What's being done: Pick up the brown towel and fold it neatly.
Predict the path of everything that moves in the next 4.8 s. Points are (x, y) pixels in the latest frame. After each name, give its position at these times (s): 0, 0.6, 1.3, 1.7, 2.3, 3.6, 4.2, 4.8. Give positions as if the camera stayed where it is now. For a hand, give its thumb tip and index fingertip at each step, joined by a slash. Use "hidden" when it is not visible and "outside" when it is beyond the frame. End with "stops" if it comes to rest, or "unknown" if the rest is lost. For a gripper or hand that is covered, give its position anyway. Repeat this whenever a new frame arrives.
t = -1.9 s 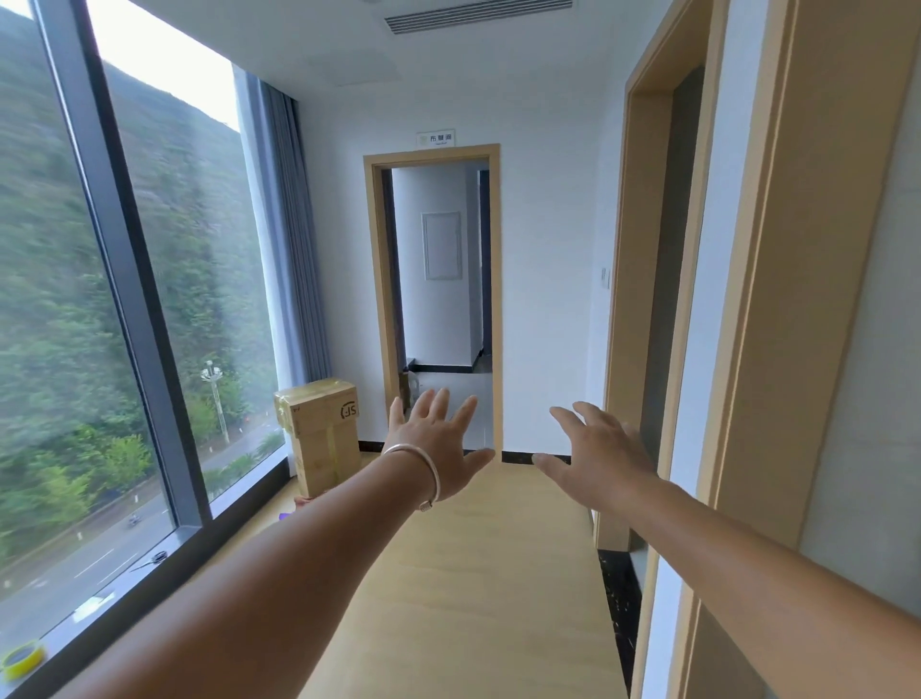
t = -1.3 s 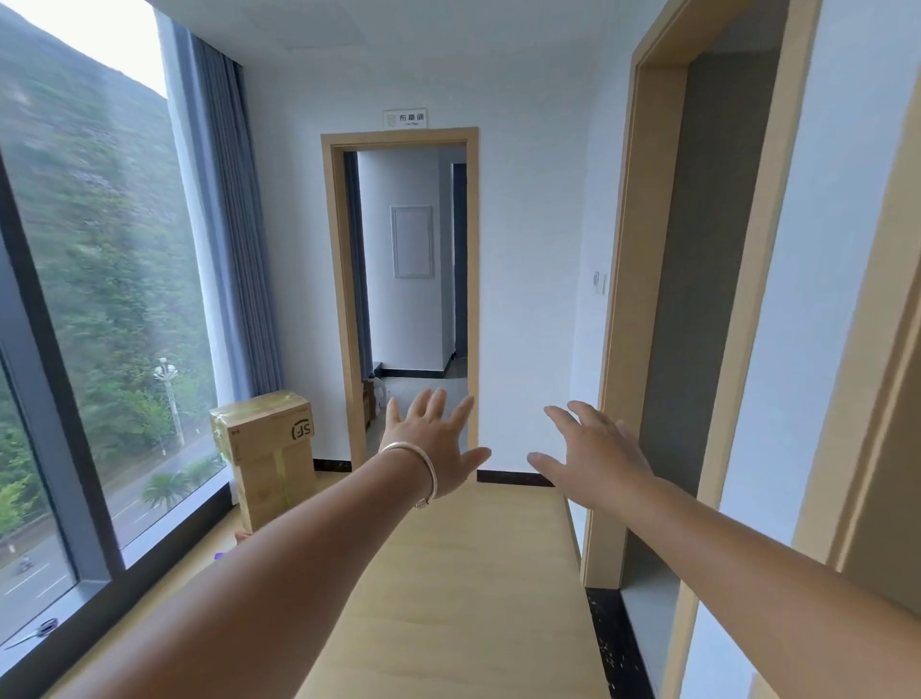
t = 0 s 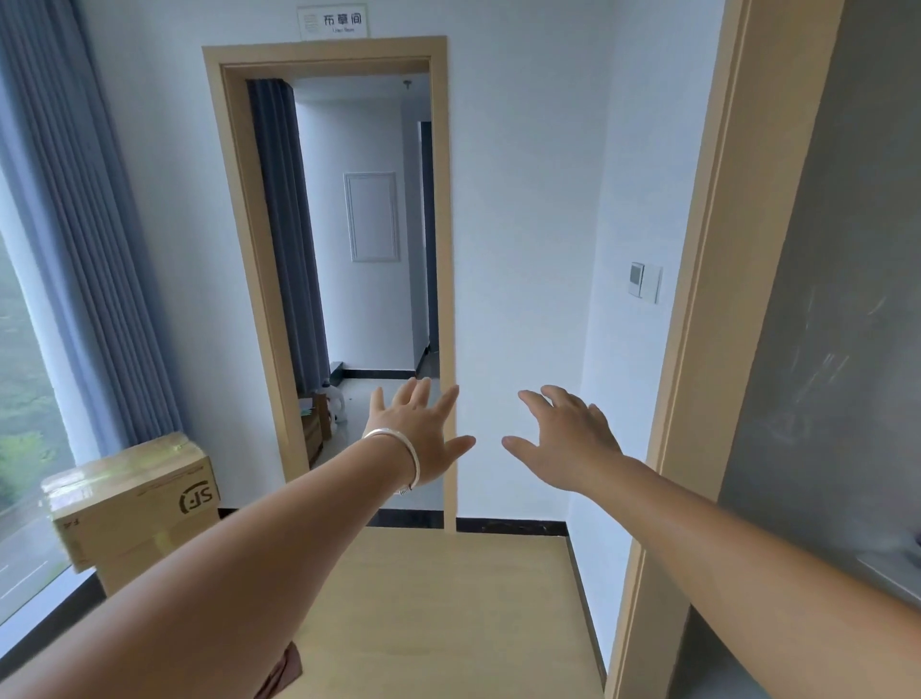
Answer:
brown towel: hidden hidden hidden hidden hidden (190, 601) (186, 655) (135, 602)
left hand: (473, 431)/(456, 376) (464, 335)/(455, 311) (459, 313)/(452, 297) (419, 324)/(408, 310) (268, 386)/(246, 382) (240, 608)/(221, 632) (158, 690)/(147, 697) (104, 628)/(108, 635)
right hand: (505, 431)/(523, 387) (480, 346)/(495, 323) (483, 316)/(481, 296) (439, 319)/(429, 303) (295, 365)/(278, 353) (231, 576)/(211, 585) (153, 668)/(147, 673) (97, 590)/(97, 596)

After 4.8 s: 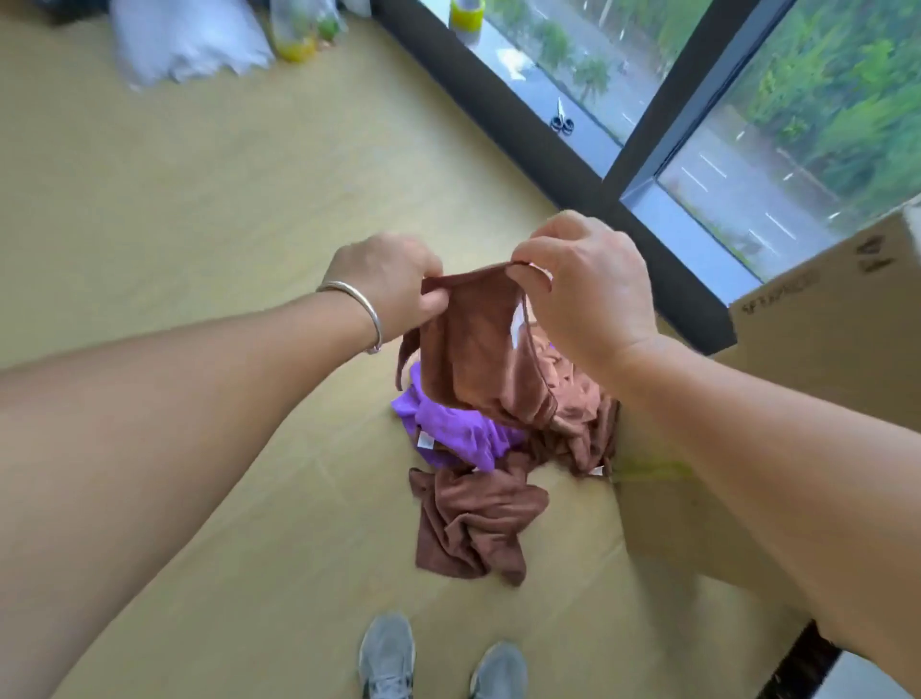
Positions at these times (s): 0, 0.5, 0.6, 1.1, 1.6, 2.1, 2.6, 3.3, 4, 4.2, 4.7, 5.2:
brown towel: (478, 346) (26, 101) outside outside outside outside outside outside outside outside (255, 682) (292, 630)
left hand: (449, 288)/(431, 293) outside outside outside outside outside outside outside outside outside outside (163, 630)/(165, 629)
right hand: (516, 262)/(513, 268) outside outside (138, 437)/(145, 435) (404, 694)/outside (333, 668)/(328, 679) outside (102, 630)/(110, 624) outside (383, 694)/outside (309, 549)/(312, 546) (293, 494)/(298, 492)

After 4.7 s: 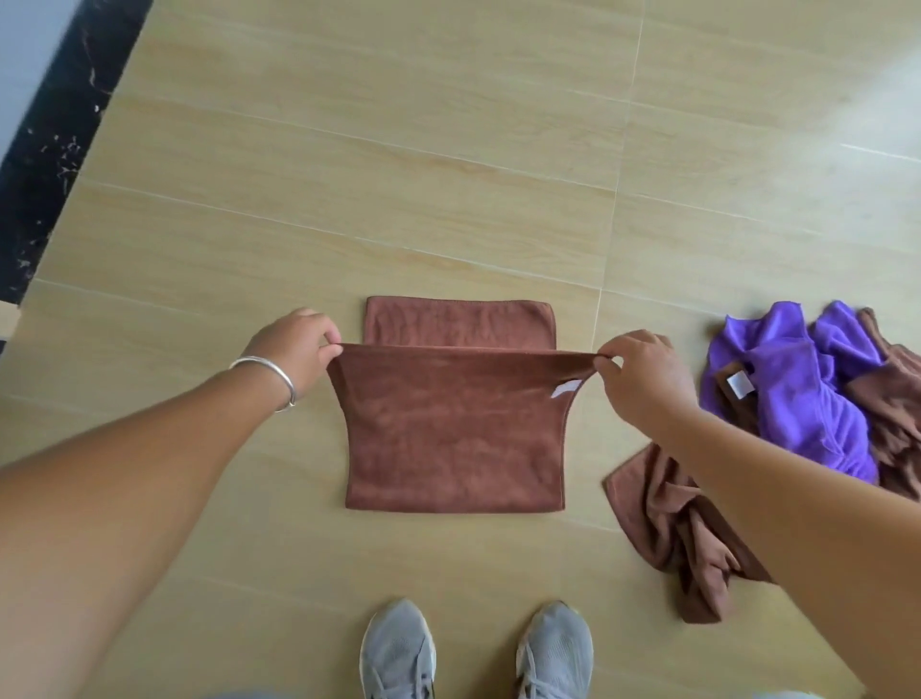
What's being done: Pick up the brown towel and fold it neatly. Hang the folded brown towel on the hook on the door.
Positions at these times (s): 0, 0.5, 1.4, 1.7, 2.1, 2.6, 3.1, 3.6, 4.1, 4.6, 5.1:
brown towel: (458, 411) (457, 410) (455, 368) (457, 345) (457, 347) (458, 341) (487, 385) hidden hidden hidden hidden
left hand: (336, 342)/(334, 341) (372, 295)/(372, 295) (425, 334)/(413, 293) (438, 346)/(437, 307) (411, 457)/(416, 424) (392, 436)/(401, 422) (357, 349)/(367, 327) unknown
right hand: (600, 352)/(595, 354) (565, 298)/(564, 302) (494, 338)/(503, 303) (479, 349)/(479, 317) (501, 449)/(494, 412) (526, 436)/(517, 406) (603, 363)/(595, 316) unknown

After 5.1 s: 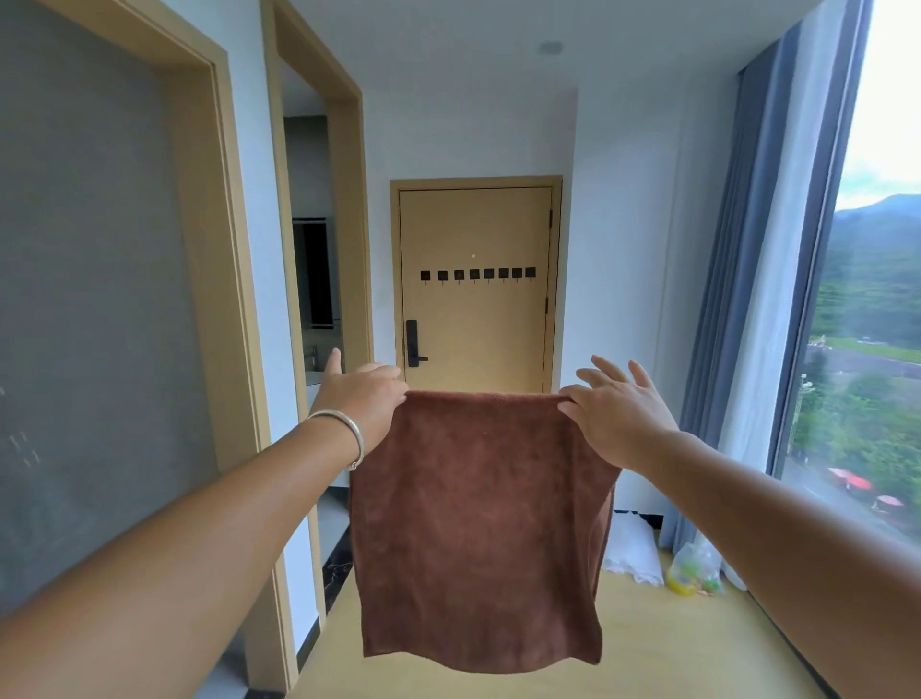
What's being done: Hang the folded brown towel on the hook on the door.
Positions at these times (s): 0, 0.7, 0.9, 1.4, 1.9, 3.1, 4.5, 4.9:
brown towel: (479, 526) (524, 411) (522, 398) (485, 378) (464, 352) (450, 325) (426, 305) (420, 298)
left hand: (389, 390)/(395, 403) (447, 348)/(449, 359) (452, 343)/(454, 355) (436, 327)/(439, 334) (425, 322)/(429, 327) (422, 304)/(425, 307) (406, 292)/(407, 295) (400, 284)/(406, 281)
right hand: (564, 402)/(555, 392) (565, 349)/(556, 345) (559, 343)/(552, 341) (519, 326)/(516, 324) (495, 322)/(493, 320) (470, 303)/(469, 301) (440, 291)/(439, 291) (436, 282)/(434, 282)

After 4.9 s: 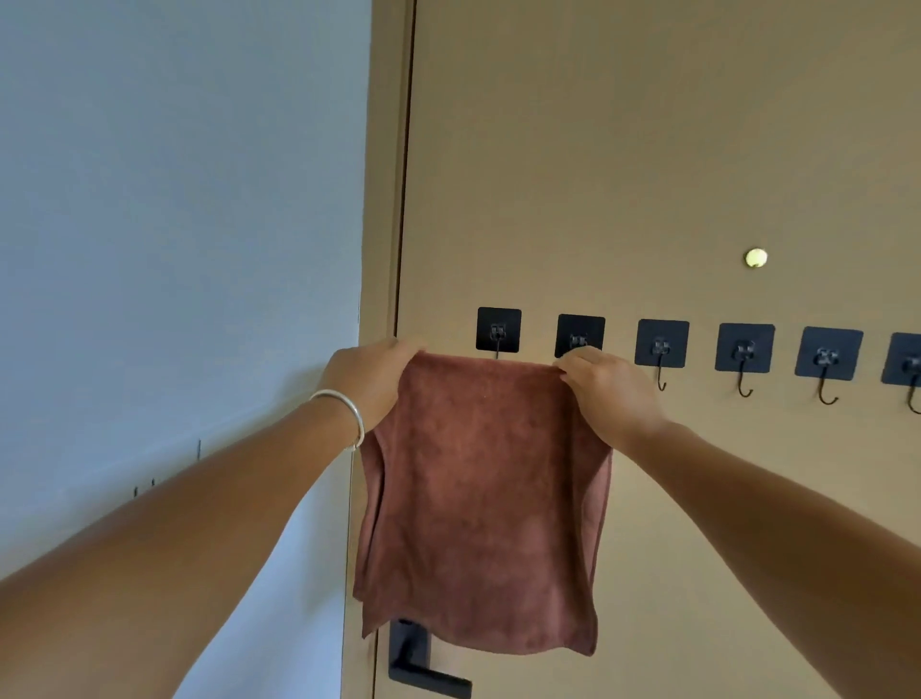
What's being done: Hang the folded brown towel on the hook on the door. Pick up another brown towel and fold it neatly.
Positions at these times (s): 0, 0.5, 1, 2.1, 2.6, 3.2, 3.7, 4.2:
brown towel: (484, 502) (478, 442) (483, 461) (504, 486) (504, 486) hidden hidden hidden
left hand: (376, 368)/(412, 354) (473, 355)/(434, 363) (461, 387)/(469, 378) (572, 349)/(567, 298) (835, 407)/(835, 342) outside unknown
right hand: (571, 376)/(557, 371) (542, 361)/(512, 345) (517, 395)/(506, 374) (624, 363)/(622, 331) (918, 435)/outside unknown

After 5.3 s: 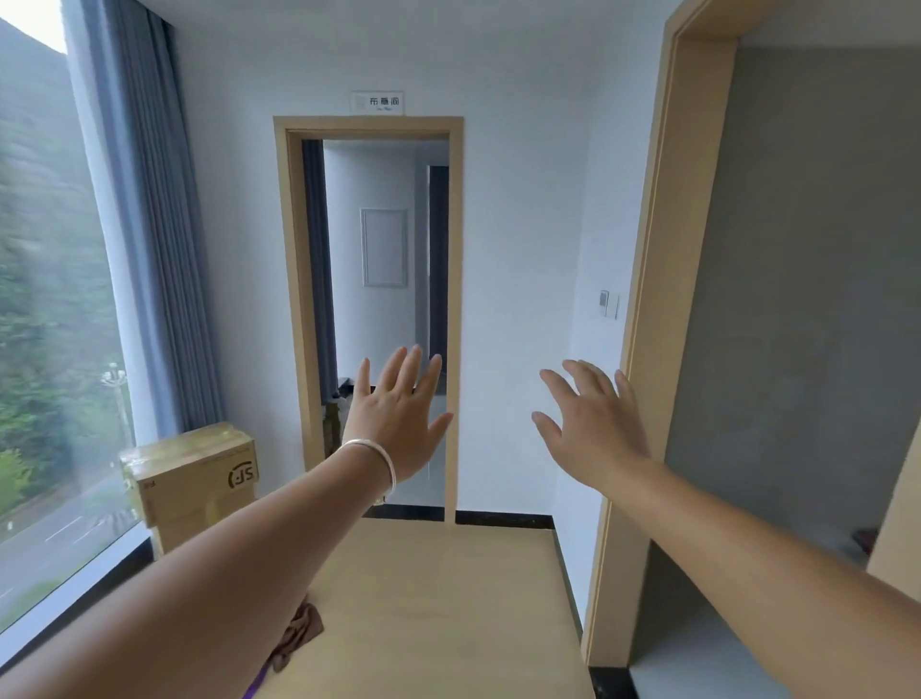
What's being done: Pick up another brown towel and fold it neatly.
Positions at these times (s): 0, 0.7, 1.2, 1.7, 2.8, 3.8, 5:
brown towel: (298, 631) (298, 631) (298, 631) (298, 631) (298, 631) (298, 631) (283, 612)
left hand: (453, 408)/(436, 351) (474, 346)/(465, 314) (486, 332)/(479, 307) (485, 319)/(479, 300) (355, 332)/(341, 318) (259, 510)/(235, 517) (273, 610)/(264, 614)
right hand: (539, 408)/(545, 369) (524, 345)/(529, 323) (530, 334)/(534, 316) (518, 323)/(521, 309) (379, 325)/(372, 315) (272, 491)/(256, 494) (263, 582)/(258, 587)

